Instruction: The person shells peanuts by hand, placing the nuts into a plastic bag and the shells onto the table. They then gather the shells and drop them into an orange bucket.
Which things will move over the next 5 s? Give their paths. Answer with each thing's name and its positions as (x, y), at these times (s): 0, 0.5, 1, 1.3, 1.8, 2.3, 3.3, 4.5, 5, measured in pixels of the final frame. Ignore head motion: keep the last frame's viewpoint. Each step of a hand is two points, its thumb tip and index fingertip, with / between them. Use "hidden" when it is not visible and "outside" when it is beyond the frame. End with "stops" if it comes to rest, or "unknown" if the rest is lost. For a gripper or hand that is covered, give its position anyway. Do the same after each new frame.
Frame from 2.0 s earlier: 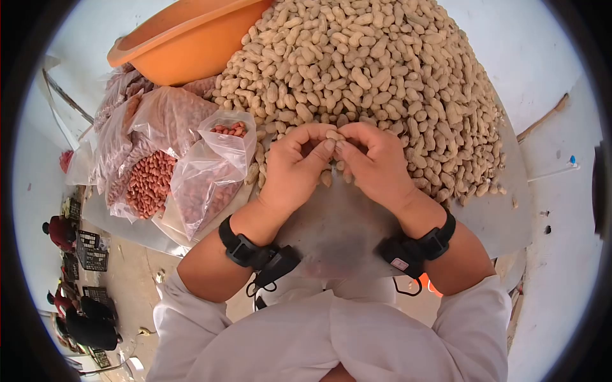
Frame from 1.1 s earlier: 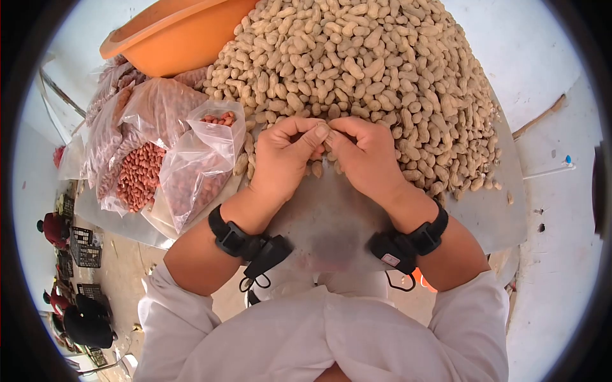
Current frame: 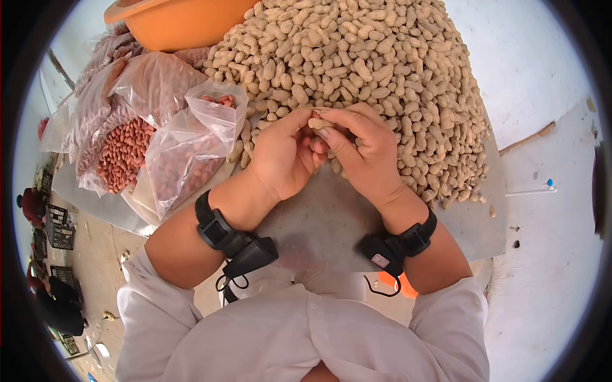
peanut pod: (319, 123) (333, 119) hidden hidden hidden hidden hidden hidden hidden
peanut pod: hidden (349, 171) (349, 171) (348, 168) (340, 134) (336, 134) (342, 123) hidden hidden
handful of red peanut kernels: (305, 141) (313, 153) (285, 125) (289, 122) (305, 132) hidden hidden (291, 130) (291, 125)
left hand: (310, 109)/(324, 115) (326, 123)/(337, 129) (271, 89)/(302, 94) (284, 90)/(307, 93) (339, 129)/(343, 111) (336, 128)/(343, 126) (321, 113)/(332, 122) (299, 101)/(316, 96) (297, 98)/(314, 94)
right hand: (329, 132)/(327, 115) (342, 126)/(342, 110) (362, 141)/(356, 137) (359, 170)/(354, 162) (350, 131)/(335, 124) (350, 126)/(337, 110) (336, 134)/(336, 112) (387, 99)/(379, 93) (322, 168)/(317, 161)

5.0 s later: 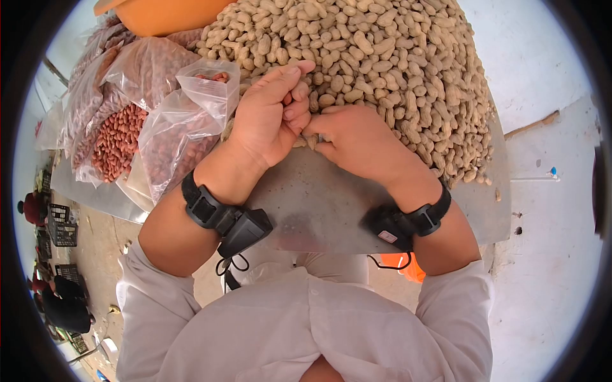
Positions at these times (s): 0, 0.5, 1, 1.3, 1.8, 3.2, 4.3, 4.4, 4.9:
peanut pod: (312, 140) (343, 92) (345, 108) (333, 108) (331, 95) hidden hidden hidden hidden
peanut pod: (335, 136) (335, 136) (335, 136) (335, 136) (335, 136) (330, 140) (339, 97) (340, 99) (335, 94)
handful of red peanut kernels: (287, 98) (301, 96) hidden hidden hidden hidden (301, 99) (304, 102) hidden
handful of empty peanut shells: hidden hidden hidden hidden hidden (376, 87) (363, 120) (365, 121) hidden
left hand: (293, 69)/(312, 66) (331, 92)/(336, 83) (344, 112)/(346, 112) (333, 109)/(336, 114) (321, 84)/(331, 97) (332, 139)/(334, 128) (332, 96)/(334, 90) (337, 101)/(339, 88) (332, 102)/(339, 88)
right hand: (321, 144)/(317, 137) (355, 92)/(347, 83) (351, 107)/(327, 84) (329, 112)/(323, 91) (334, 108)/(328, 85) (383, 73)/(382, 67) (349, 91)/(342, 84) (353, 88)/(343, 78) (347, 94)/(337, 71)

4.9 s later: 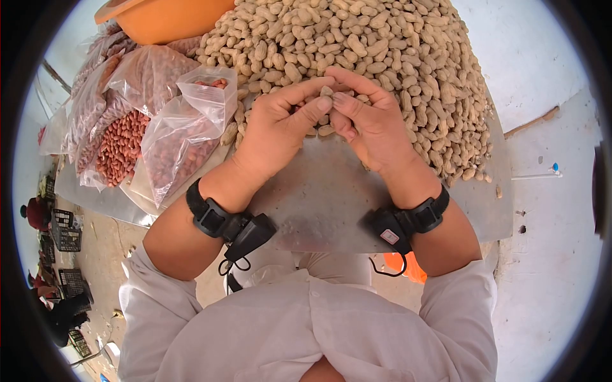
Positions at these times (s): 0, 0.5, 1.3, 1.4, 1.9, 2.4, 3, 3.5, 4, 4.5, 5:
peanut pod: (326, 95) (324, 101) (331, 118) (324, 109) (319, 102) (319, 116) hidden hidden hidden hidden hidden
handful of red peanut kernels: hidden hidden hidden hidden (298, 120) (302, 125) (248, 96) (210, 78) hidden hidden hidden
handful of empty peanut shells: hidden hidden hidden (370, 116) hidden hidden (352, 98) (357, 96) (484, 116) hidden hidden
left hand: (325, 103)/(332, 91) (322, 104)/(327, 107) (327, 110)/(336, 121) (319, 101)/(335, 109) (309, 94)/(319, 101) (312, 97)/(324, 107) (290, 22)/(309, 37) (229, 47)/(228, 58) (289, 159)/(300, 145) (277, 172)/(284, 160) (238, 190)/(247, 173)
right hand: (338, 95)/(329, 74) (321, 114)/(315, 92) (344, 108)/(332, 105) (357, 95)/(343, 92) (329, 114)/(320, 92) (329, 115)/(326, 105) (355, 91)/(344, 79) (360, 91)/(348, 78) (496, 99)/(489, 71) (517, 242)/(512, 245) (543, 178)/(542, 163)

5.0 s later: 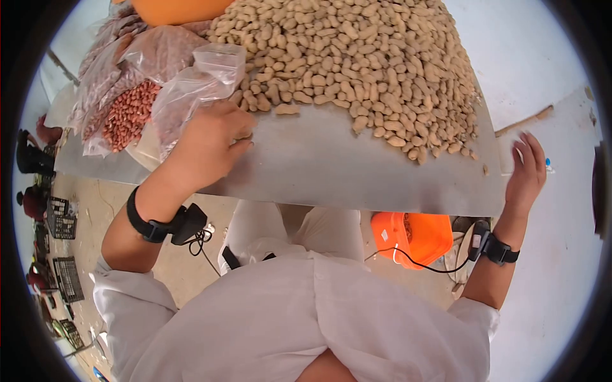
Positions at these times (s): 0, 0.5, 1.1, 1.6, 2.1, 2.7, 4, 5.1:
peanut pod: hidden hidden hidden hidden hidden (297, 117) (299, 42) (295, 59)
left hand: (241, 140)/(251, 124) (231, 143)/(241, 132) (229, 138)/(241, 126) (276, 129)/(289, 120) (275, 112)/(282, 105) (302, 35)/(311, 31) (294, 51)/(297, 41) (302, 72)/(305, 66)
right hand: (525, 146)/(524, 133) (254, 120)/(235, 110) (296, 113)/(279, 102) (308, 58)/(291, 41) (313, 88)/(295, 69) (310, 123)/(304, 118) (307, 47)/(304, 38) (284, 59)/(284, 56)

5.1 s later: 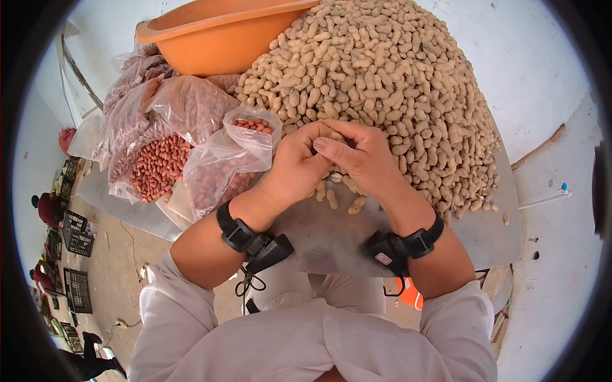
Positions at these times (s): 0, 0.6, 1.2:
left hand: (336, 152)/(339, 146) (339, 147)/(342, 144) (330, 127)/(330, 141)
right hand: (321, 144)/(318, 134) (323, 140)/(319, 135) (334, 150)/(321, 124)

